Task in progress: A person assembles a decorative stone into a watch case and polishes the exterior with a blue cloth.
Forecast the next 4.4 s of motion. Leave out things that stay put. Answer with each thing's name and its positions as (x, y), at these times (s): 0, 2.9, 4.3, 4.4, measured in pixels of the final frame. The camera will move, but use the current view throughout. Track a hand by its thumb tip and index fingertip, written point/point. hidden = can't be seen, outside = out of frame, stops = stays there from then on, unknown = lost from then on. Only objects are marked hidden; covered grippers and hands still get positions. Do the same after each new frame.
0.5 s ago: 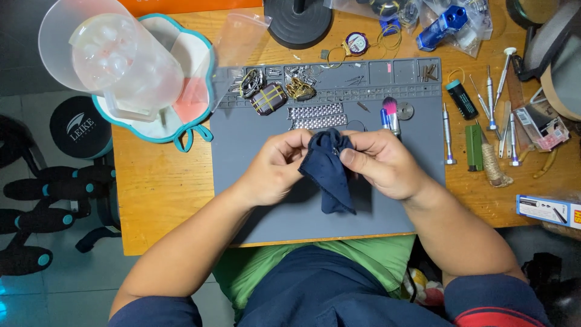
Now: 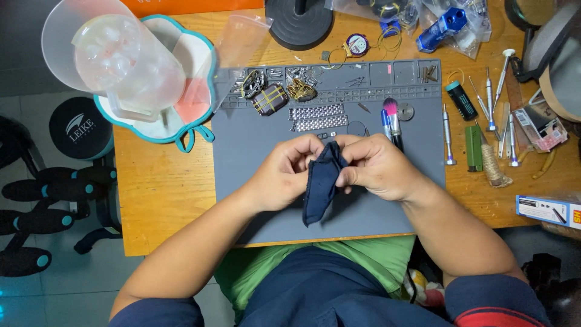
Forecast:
dark blue polishing cloth: (322, 180) (329, 155) stops
left hand: (337, 172)/(330, 165) (317, 152)/(322, 144) (314, 150)/(325, 139) (315, 154)/(325, 139)
right hand: (331, 181)/(338, 183) (370, 40)/outside (333, 160)/(334, 165) (334, 160)/(337, 164)

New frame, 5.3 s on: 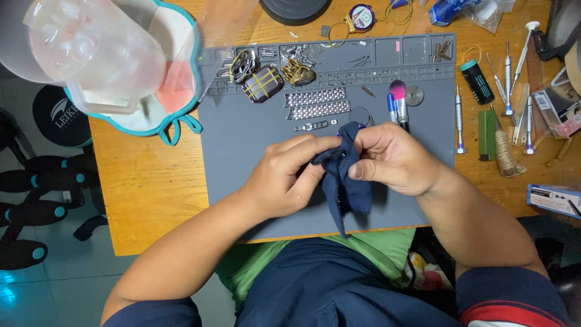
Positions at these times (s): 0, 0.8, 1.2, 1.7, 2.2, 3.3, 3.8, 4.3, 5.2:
dark blue polishing cloth: (344, 176) (346, 171) (342, 152) (342, 155) (349, 152) (347, 148) (349, 143) (350, 155) (456, 99)
round silver watch case: hidden hidden hidden hidden hidden hidden (327, 148) (333, 162) (332, 160)
left hand: (322, 155)/(344, 142) (325, 152)/(347, 142) (329, 149)/(332, 140) (335, 159)/(330, 162) (331, 156)/(327, 137) (306, 133)/(319, 129) (320, 199)/(319, 166) (341, 178)/(333, 131) (326, 150)/(335, 145)
right hand: (338, 168)/(347, 168) (347, 143)/(339, 145) (347, 138)/(345, 144) (356, 135)/(358, 150) (368, 135)/(347, 119) (364, 124)/(353, 124) (365, 132)/(363, 133) (353, 147)/(360, 158) (509, 108)/(517, 77)

